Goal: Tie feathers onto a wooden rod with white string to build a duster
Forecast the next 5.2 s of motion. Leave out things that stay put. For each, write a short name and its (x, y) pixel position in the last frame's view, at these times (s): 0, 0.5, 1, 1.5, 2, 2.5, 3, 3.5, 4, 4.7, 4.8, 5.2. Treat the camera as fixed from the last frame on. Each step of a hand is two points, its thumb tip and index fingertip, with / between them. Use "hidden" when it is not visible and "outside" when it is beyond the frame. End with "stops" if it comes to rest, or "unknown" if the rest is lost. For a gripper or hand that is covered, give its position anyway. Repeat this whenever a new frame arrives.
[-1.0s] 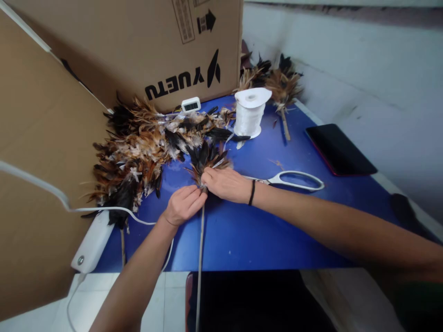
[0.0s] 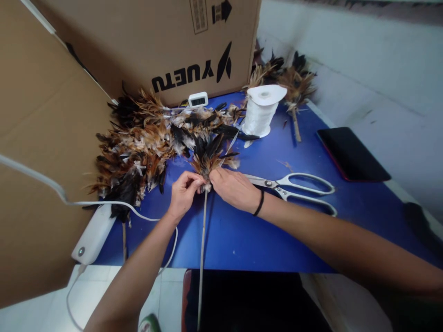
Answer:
white string: (227, 154) (229, 153) (226, 146) (227, 145) (228, 148) (228, 146) (231, 146) (230, 146) (231, 146) stops
left hand: (202, 181)/(200, 183) (200, 178)/(198, 182) (199, 177)/(196, 182) (196, 180)/(196, 183) (199, 178)/(198, 180) (195, 173)/(192, 177) (199, 176)/(198, 182) (206, 179)/(204, 182) (211, 185)/(208, 185) (211, 186)/(208, 183) stops

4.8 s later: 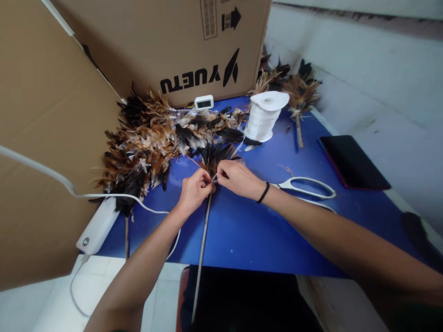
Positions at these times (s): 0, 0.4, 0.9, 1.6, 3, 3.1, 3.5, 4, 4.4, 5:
white string: (236, 150) (237, 147) (235, 149) (234, 147) (235, 153) (235, 153) (232, 157) (231, 160) stops
right hand: (220, 175)/(220, 178) (221, 182)/(211, 176) (216, 176)/(213, 175) (218, 180)/(213, 179) (214, 180)/(212, 182) stops

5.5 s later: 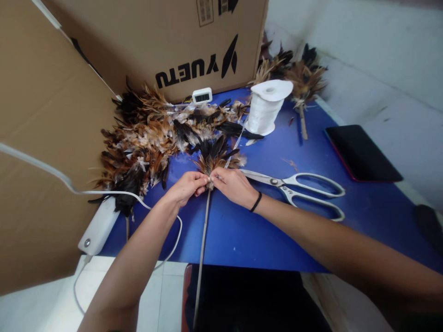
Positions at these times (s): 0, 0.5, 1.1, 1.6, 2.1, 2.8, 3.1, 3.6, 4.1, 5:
white string: (230, 157) (229, 158) (230, 157) (231, 152) (230, 156) (231, 155) (234, 155) (234, 161) (228, 161) (230, 167)
left hand: (212, 180)/(211, 186) (210, 181)/(213, 184) (212, 179)/(212, 185) (210, 181)/(210, 183) (210, 181)/(210, 182) (210, 183)/(210, 182) (210, 182)/(209, 182) (208, 178)/(207, 179) (204, 173)/(200, 175) (203, 178)/(203, 182)
right hand: (213, 178)/(211, 180) (211, 181)/(214, 183) (214, 177)/(214, 180) (217, 170)/(212, 171) (212, 179)/(215, 180) (214, 179)/(216, 179) (214, 178)/(213, 176) (216, 179)/(214, 181) (214, 180)/(213, 184) (224, 185)/(220, 188)

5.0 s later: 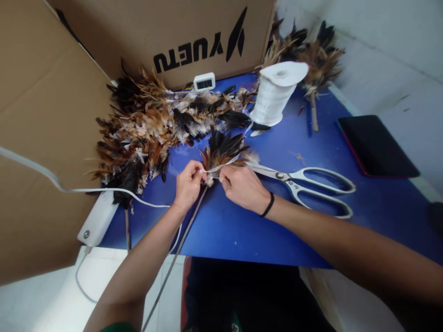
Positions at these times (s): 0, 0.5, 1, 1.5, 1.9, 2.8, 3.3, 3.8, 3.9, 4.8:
white string: (233, 160) (242, 154) (244, 145) (245, 143) (239, 145) (235, 148) (237, 146) (236, 146) stops
left hand: (204, 171)/(204, 175) (209, 181)/(213, 180) (210, 181)/(215, 182) (208, 179)/(211, 181) (207, 179)/(207, 180) (210, 180)/(203, 177) (211, 185)/(202, 177) (207, 184)/(200, 177) (206, 183)/(200, 179) (203, 182)/(207, 181)
right hand: (226, 179)/(222, 182) (220, 180)/(217, 185) (219, 179)/(217, 183) (216, 175)/(208, 176) (213, 177)/(206, 178) (211, 179)/(207, 182) stops

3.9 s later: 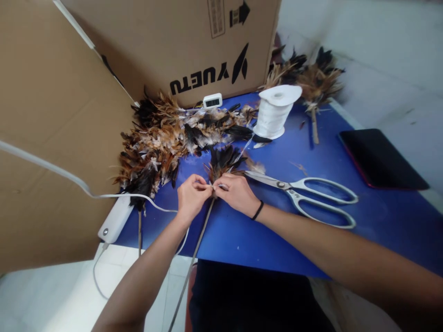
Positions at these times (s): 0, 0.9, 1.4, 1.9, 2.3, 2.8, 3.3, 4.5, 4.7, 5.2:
left hand: (212, 189)/(207, 185) (209, 188)/(213, 187) (217, 188)/(214, 191) (215, 189)/(213, 191) (212, 189)/(212, 190) (211, 189)/(212, 192) (215, 189)/(213, 193) (209, 196)/(212, 197) (207, 199)/(210, 201) (208, 198)/(211, 197)

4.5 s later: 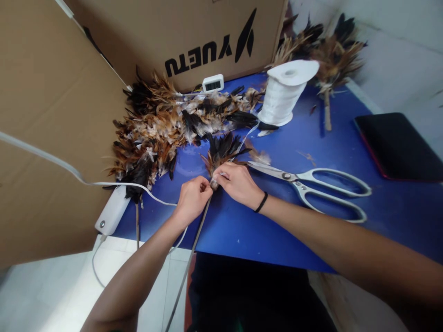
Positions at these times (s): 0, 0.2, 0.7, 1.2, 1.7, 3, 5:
wooden rod with feather bunch: (214, 184) (213, 185) (214, 184) (201, 173) (190, 165) (203, 165) (195, 155)
white string: (241, 147) (241, 147) (243, 144) (237, 151) (232, 153) (237, 127) (230, 154)
left hand: (208, 188)/(211, 189) (206, 191)/(209, 193) (207, 190)/(210, 189) (206, 174)/(205, 174) (195, 163)/(194, 174) (204, 160)/(210, 172) (192, 151)/(203, 151)
right hand: (219, 176)/(214, 181) (220, 175)/(214, 180) (219, 175)/(215, 178) (219, 170)/(215, 173) (212, 178)/(206, 181) (200, 156)/(206, 160) (349, 204)/(308, 195)

